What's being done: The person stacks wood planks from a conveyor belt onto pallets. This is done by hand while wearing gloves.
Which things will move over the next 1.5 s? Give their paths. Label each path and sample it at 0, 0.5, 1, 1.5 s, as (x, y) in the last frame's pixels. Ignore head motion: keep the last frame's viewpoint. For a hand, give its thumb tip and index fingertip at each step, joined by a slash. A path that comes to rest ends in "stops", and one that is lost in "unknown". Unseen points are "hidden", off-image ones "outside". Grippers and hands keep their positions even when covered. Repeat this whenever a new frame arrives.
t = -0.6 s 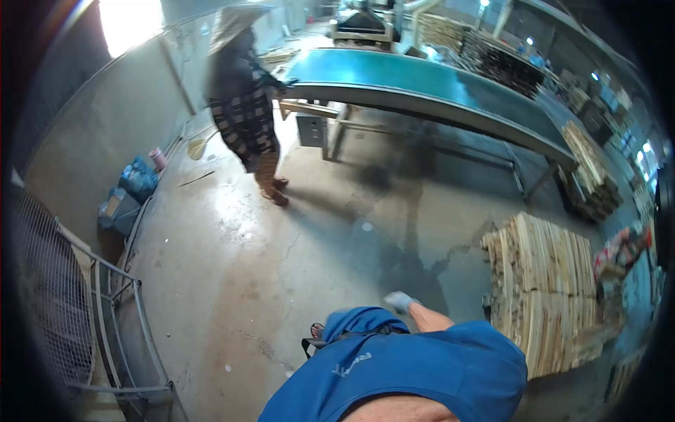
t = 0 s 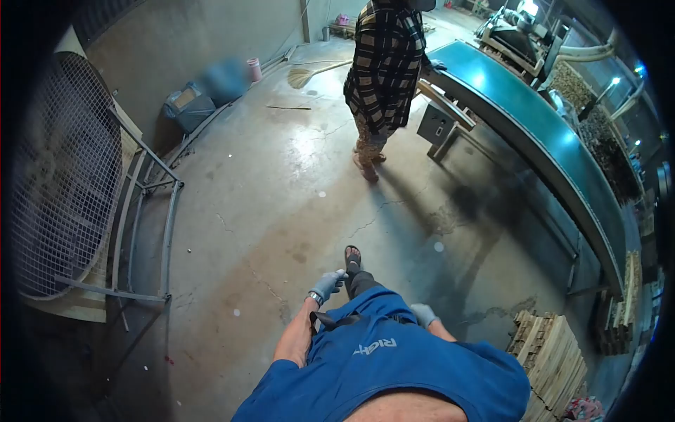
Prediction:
left hand: (339, 270)/(344, 277) (288, 270)/(291, 277) (245, 194)/(243, 201) (236, 119)/(233, 123)
right hand: (407, 311)/(405, 313) (366, 207)/(367, 212) (335, 174)/(337, 182) (312, 173)/(313, 174)

